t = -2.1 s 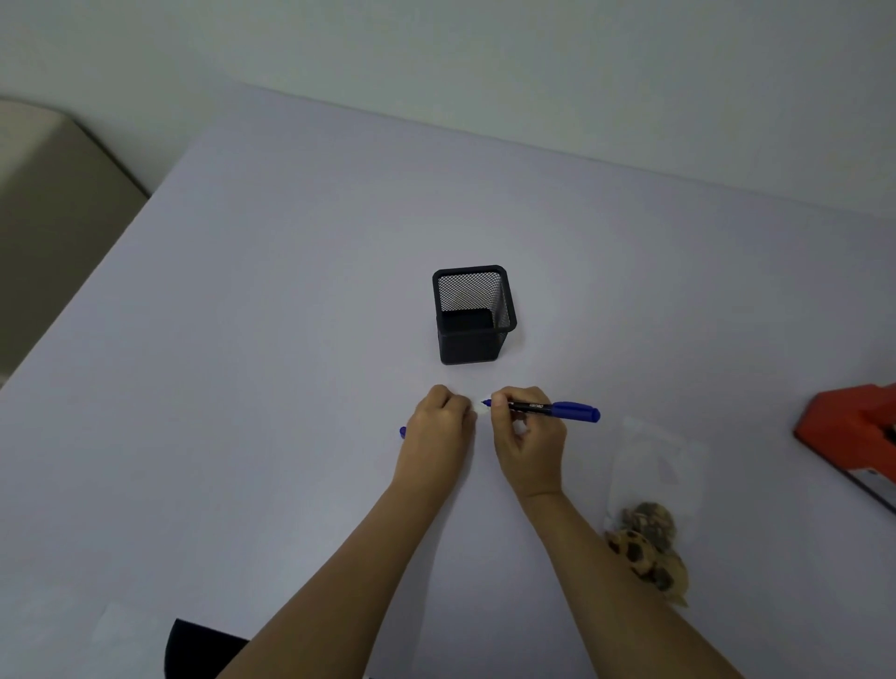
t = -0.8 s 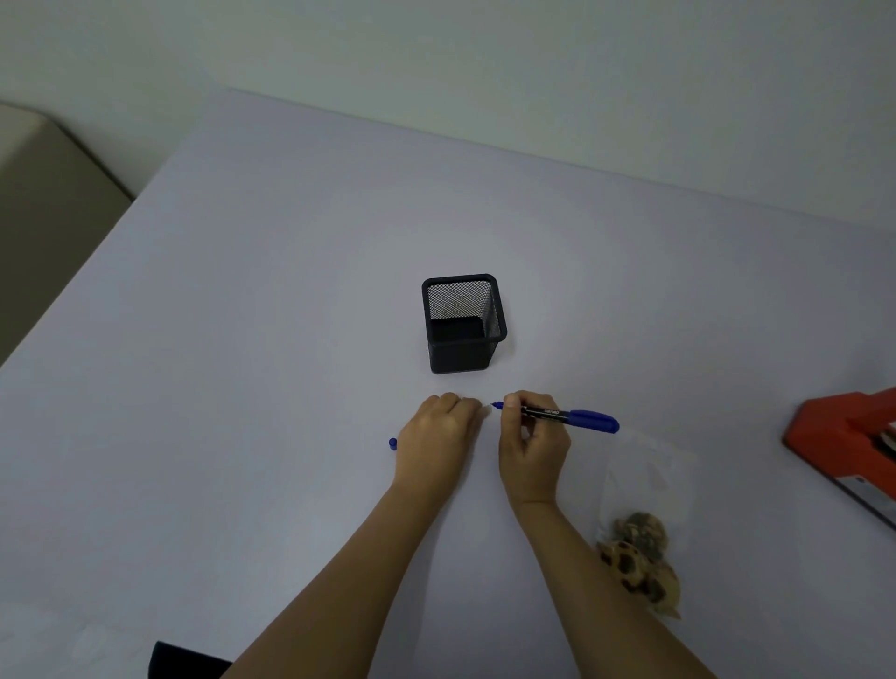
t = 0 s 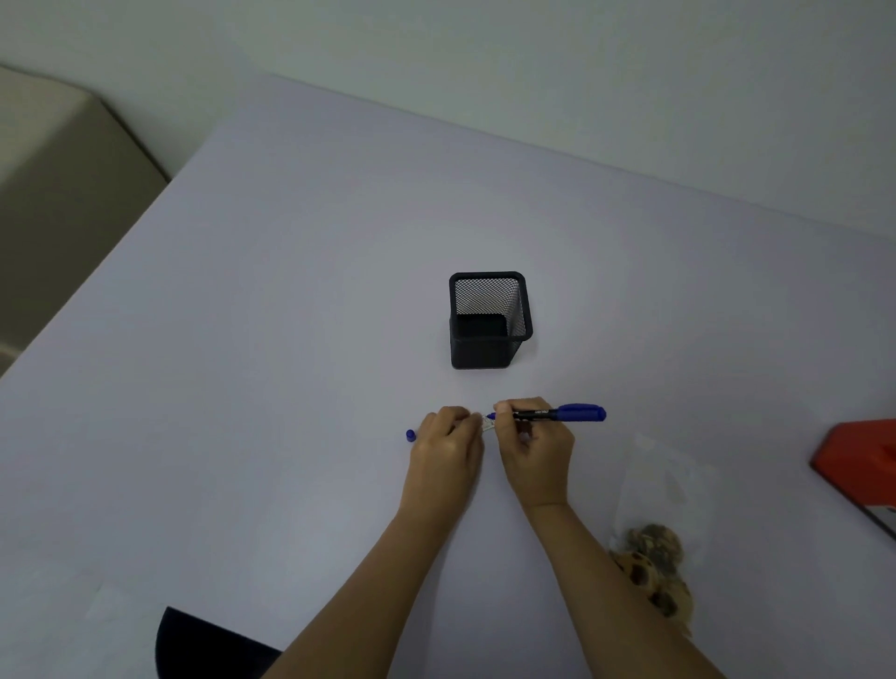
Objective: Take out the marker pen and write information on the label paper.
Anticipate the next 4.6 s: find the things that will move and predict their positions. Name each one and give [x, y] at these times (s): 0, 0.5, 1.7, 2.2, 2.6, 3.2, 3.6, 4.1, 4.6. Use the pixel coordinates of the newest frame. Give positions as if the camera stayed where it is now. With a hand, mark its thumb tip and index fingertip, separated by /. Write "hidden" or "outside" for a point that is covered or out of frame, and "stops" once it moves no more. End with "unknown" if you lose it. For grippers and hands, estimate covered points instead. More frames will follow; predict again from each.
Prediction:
blue marker pen: [547, 413] [548, 413] [538, 420] [534, 422] [530, 421] [531, 422] [528, 423] [538, 421] [536, 424]

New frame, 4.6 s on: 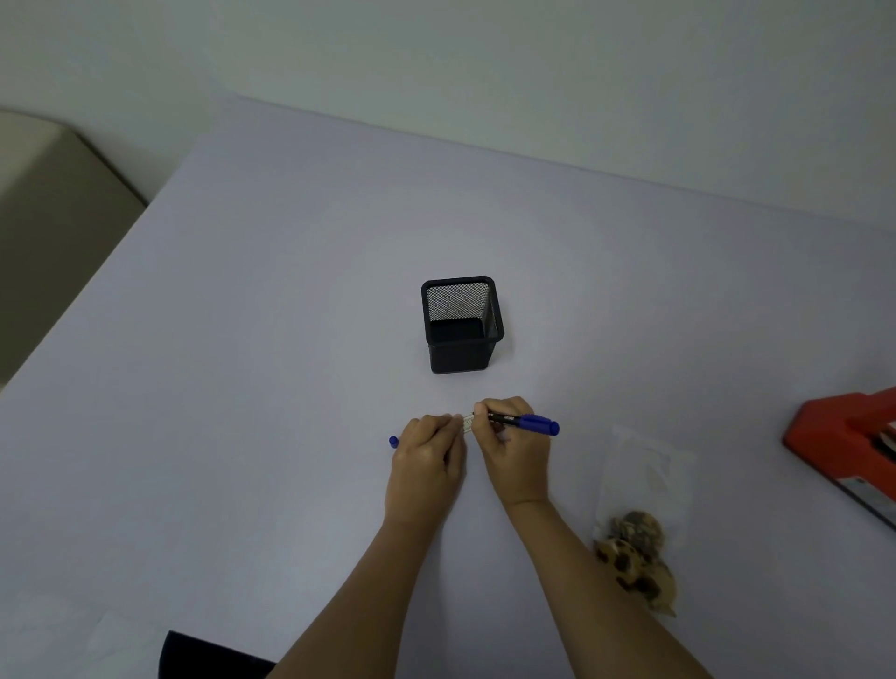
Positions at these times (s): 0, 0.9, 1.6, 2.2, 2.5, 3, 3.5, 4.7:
blue marker pen: [515, 420] [506, 424] [511, 418] [516, 416] [519, 417] [508, 416] [556, 406] [619, 503]
left hand: [457, 432]/[457, 424] [460, 433]/[458, 424] [459, 432]/[457, 422] [459, 432]/[457, 422] [460, 431]/[458, 422] [459, 431]/[457, 421] [458, 428]/[456, 422] [398, 435]/[397, 414]
right hand: [482, 409]/[477, 412] [476, 412]/[474, 417] [482, 410]/[477, 416] [484, 406]/[479, 411] [484, 404]/[479, 409] [480, 407]/[477, 414] [515, 387]/[504, 393] [583, 488]/[584, 484]

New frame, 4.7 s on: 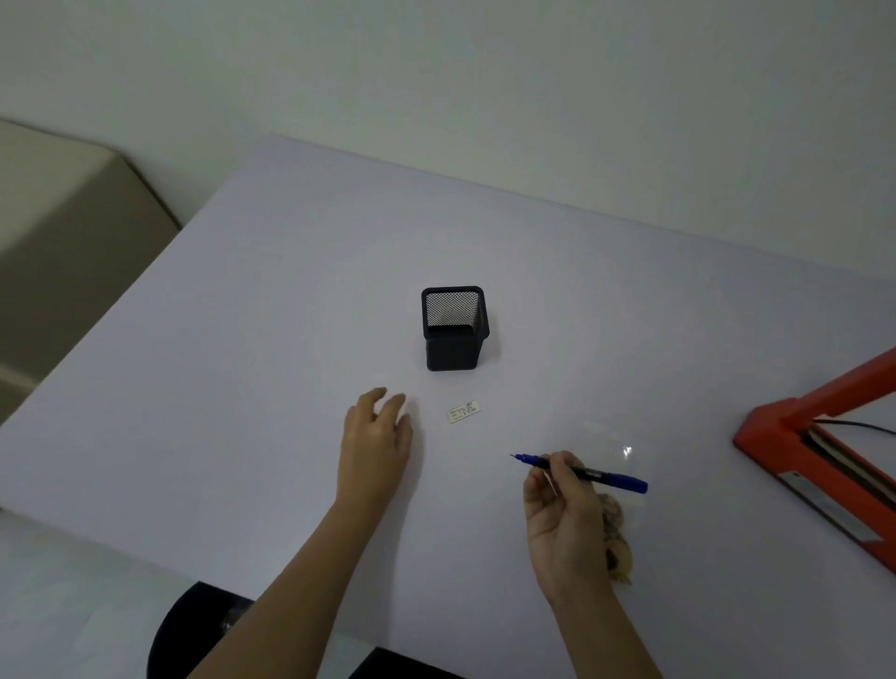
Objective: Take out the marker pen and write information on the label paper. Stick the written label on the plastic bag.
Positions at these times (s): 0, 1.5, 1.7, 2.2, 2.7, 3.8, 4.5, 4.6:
blue marker pen: [581, 473] [525, 397] [543, 310] [456, 320] [463, 314] stops
small blue pen cap: hidden [461, 401] [474, 316] hidden hidden hidden hidden hidden
small white sticker label: [463, 412] [463, 412] [463, 412] [463, 412] [463, 412] [465, 410] [474, 397] [482, 394]
left hand: [399, 419]/[398, 402] [447, 386]/[463, 386] [425, 320]/[422, 304] [426, 320]/[436, 294] [407, 336]/[397, 315] [450, 418]/[448, 407] [457, 399]/[460, 397] [461, 395]/[471, 390]
right hand: [550, 456]/[550, 451] [540, 371]/[529, 369] [562, 289]/[552, 289] [457, 294]/[454, 295] [503, 298]/[524, 273] [482, 417]/[482, 403] [495, 403]/[495, 394] [504, 401]/[503, 385]

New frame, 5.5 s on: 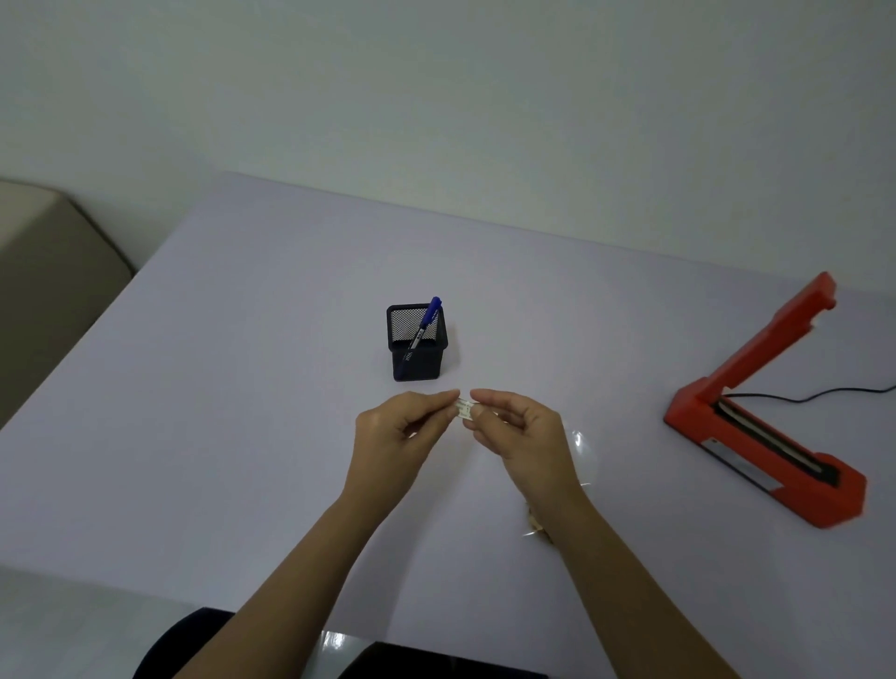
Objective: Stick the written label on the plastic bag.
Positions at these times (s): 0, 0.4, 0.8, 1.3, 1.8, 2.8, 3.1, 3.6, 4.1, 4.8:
small white sticker label: [465, 409] [463, 417] [463, 418] [457, 413] [456, 411] [432, 402] [415, 406] [400, 396] [531, 412] [573, 451]
white label backing strip: hidden hidden hidden hidden hidden hidden [434, 402] [422, 421] stops
clear plastic bag of biscuits: [538, 521] [538, 521] [538, 521] [538, 521] [538, 521] [538, 521] [538, 521] [538, 521] [562, 481] [560, 492]
left hand: [450, 410]/[454, 387] [446, 419]/[451, 399] [447, 419]/[449, 401] [435, 412]/[445, 406] [429, 412]/[440, 411] [406, 403]/[415, 405] [398, 403]/[402, 404] [379, 397]/[385, 394] [509, 415]/[512, 410] [553, 448]/[557, 445]
right hand: [472, 407]/[469, 392] [470, 414]/[466, 398] [470, 412]/[468, 398] [470, 417]/[470, 404] [479, 409]/[474, 395] [457, 402]/[438, 394] [453, 395]/[441, 395] [440, 411]/[437, 407] [604, 423]/[598, 414] [596, 460]/[592, 455]

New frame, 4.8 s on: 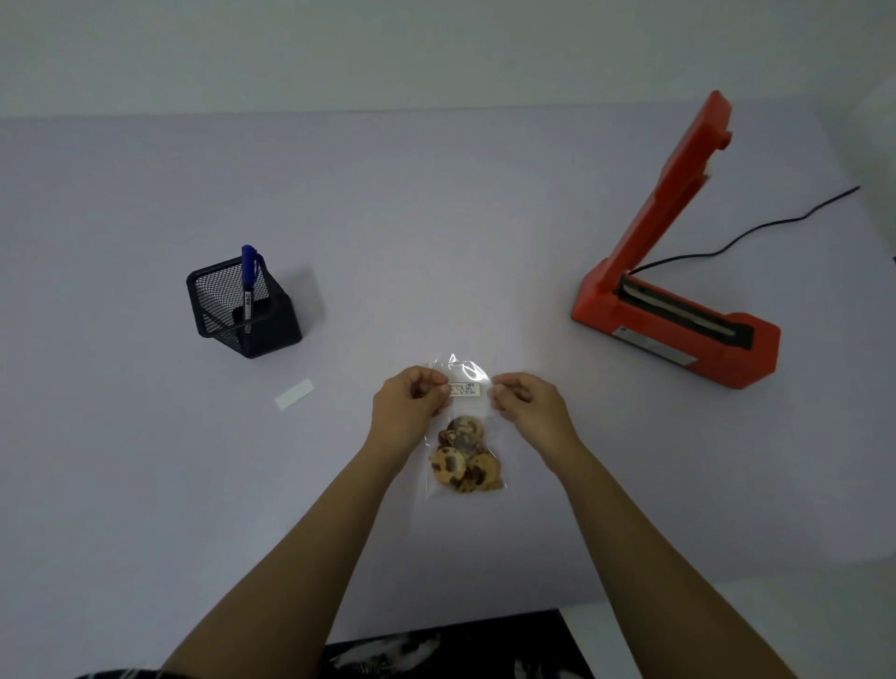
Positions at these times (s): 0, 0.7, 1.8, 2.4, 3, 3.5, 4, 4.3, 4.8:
left hand: [444, 390]/[447, 386] [446, 389]/[450, 385] [448, 393]/[448, 387] [444, 391]/[447, 387] [458, 418]/[451, 387] [431, 420]/[446, 392] [430, 410]/[449, 392] stops
right hand: [497, 387]/[492, 383] [485, 387]/[490, 381] [484, 377]/[485, 384] [477, 393]/[479, 375] [481, 393]/[475, 369] [481, 393]/[477, 370] [467, 392]/[476, 372] [486, 384]/[476, 371] [474, 387]/[478, 370]

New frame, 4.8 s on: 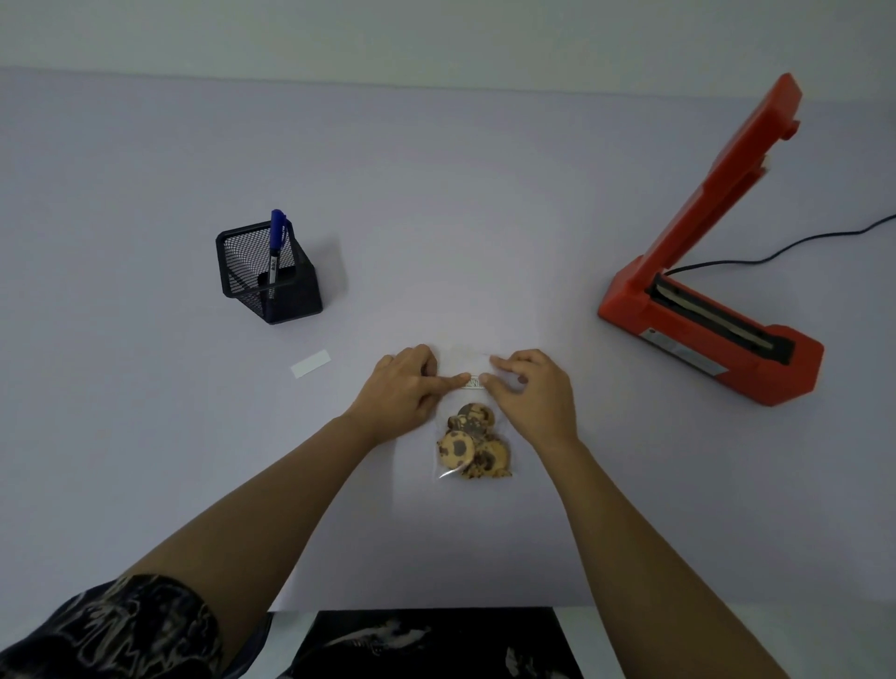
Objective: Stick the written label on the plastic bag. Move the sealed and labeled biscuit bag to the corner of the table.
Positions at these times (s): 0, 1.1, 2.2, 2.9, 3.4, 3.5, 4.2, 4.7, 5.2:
small white sticker label: [475, 381] [475, 381] [456, 118] [448, 101] stops
clear plastic bag of biscuits: [473, 416] [471, 420] [454, 152] [448, 131] stops
left hand: [438, 387]/[463, 377] [444, 390]/[419, 392] [433, 144]/[423, 150] [426, 119]/[409, 123] [373, 87]/[355, 79] [342, 95]/[326, 85] [202, 283]/[189, 265] [213, 268]/[240, 305] [206, 259]/[221, 293]
right hand: [487, 374]/[493, 357] [499, 405]/[505, 405] [469, 153]/[480, 146] [471, 125]/[483, 125] [427, 154]/[436, 145] [411, 174]/[420, 161] [344, 319]/[357, 294] [332, 323]/[344, 283] [341, 325]/[364, 286]

